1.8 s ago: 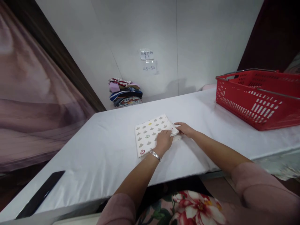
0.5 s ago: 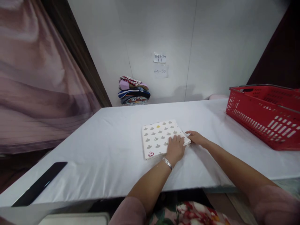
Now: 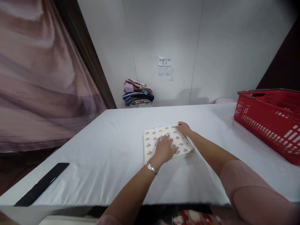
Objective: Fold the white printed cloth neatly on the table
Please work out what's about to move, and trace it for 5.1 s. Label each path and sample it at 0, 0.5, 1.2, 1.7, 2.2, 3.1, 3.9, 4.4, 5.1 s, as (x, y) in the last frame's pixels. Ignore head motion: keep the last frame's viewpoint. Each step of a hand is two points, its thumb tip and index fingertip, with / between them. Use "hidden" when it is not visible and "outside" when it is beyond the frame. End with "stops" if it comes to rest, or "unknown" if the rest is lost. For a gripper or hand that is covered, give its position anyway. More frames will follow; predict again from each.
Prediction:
left hand: (177, 147)/(173, 140) (163, 142)/(160, 136) (164, 142)/(159, 136) (162, 134)/(158, 128) (163, 134)/(159, 129) (160, 144)/(157, 138) (160, 158)/(160, 149) (159, 159)/(159, 149) (146, 152)/(145, 143)
right hand: (176, 127)/(177, 124) (176, 125)/(177, 124) (166, 139)/(167, 132) (169, 136)/(172, 130) (169, 131)/(172, 126) (173, 142)/(172, 136) (174, 142)/(172, 136) (180, 155)/(175, 144) (181, 146)/(179, 145)

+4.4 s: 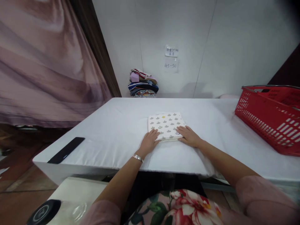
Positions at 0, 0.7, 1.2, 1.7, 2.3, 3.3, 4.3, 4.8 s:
white printed cloth: (166, 126) (166, 126) (162, 126) stops
left hand: (160, 140)/(160, 133) (148, 134)/(148, 127) (140, 123)/(141, 125) (144, 119)/(141, 119) (156, 143)/(155, 138) (157, 142)/(158, 137) (160, 141)/(161, 139) (162, 140)/(166, 135)
right hand: (179, 139)/(175, 130) (180, 131)/(179, 131) (185, 121)/(184, 119) (177, 129)/(177, 126) (171, 136)/(168, 134) (175, 138)/(169, 133) stops

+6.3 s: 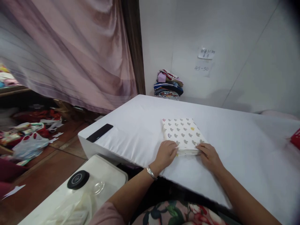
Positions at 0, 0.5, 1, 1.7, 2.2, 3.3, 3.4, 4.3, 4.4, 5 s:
right hand: (203, 152)/(196, 148) (189, 134)/(188, 128) (194, 130)/(196, 126) (199, 136)/(202, 130) (182, 126)/(183, 120) (173, 119)/(174, 116) (173, 119)/(174, 115) (172, 131)/(172, 126) (178, 131)/(180, 126) (186, 134)/(190, 128)

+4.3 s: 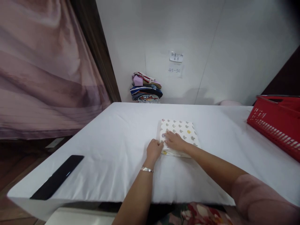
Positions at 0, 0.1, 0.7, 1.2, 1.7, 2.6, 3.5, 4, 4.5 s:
left hand: (161, 142)/(159, 148) (161, 142)/(159, 148) (161, 142)/(158, 147) (175, 151)/(175, 147) (174, 150)/(176, 147) (174, 152)/(176, 148) (186, 153)/(184, 146) (175, 150)/(176, 145) (159, 147)/(157, 139)
right hand: (166, 140)/(164, 134) (172, 139)/(171, 132) (180, 139)/(181, 132) (184, 138)/(181, 133) (188, 152)/(183, 149) (191, 153)/(183, 150) (193, 161)/(185, 153) (181, 152)/(180, 143) (192, 142)/(191, 136)

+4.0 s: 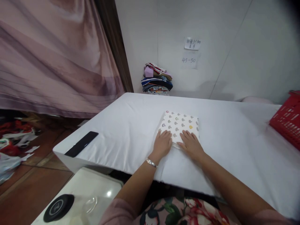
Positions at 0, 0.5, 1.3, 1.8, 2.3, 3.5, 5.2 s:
white printed cloth: (180, 129) (178, 129) (187, 134) (190, 133) (190, 133) (189, 133) (189, 135)
left hand: (172, 140)/(174, 135) (158, 135)/(158, 128) (170, 136)/(171, 137) (164, 123)/(164, 118) (163, 122)/(167, 120) (169, 128)/(168, 129) (167, 122)/(167, 121)
right hand: (178, 143)/(180, 134) (191, 135)/(192, 129) (188, 130)/(186, 125) (178, 132)/(176, 127) (177, 138)/(172, 129) (177, 135)/(173, 128) (188, 112)/(190, 114)

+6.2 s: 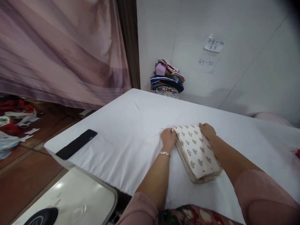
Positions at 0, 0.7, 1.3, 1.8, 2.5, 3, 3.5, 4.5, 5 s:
white printed cloth: (197, 152) (202, 150) (201, 151) (201, 149) (204, 151) (199, 150) (203, 149) (212, 153) (211, 153)
left hand: (173, 130)/(174, 135) (172, 131)/(173, 135) (171, 130)/(173, 131) (170, 130)/(172, 133) (182, 143)/(181, 136) (176, 135)/(172, 129) (180, 137)/(175, 133) (190, 157)/(194, 152) (198, 160)/(199, 157)
right hand: (200, 124)/(201, 127) (180, 145)/(177, 135) (179, 147)/(175, 137) (184, 171)/(183, 154) (187, 178)/(186, 162) (233, 159)/(232, 153) (226, 150)/(228, 143) (223, 179)/(214, 169) (225, 179)/(214, 167)

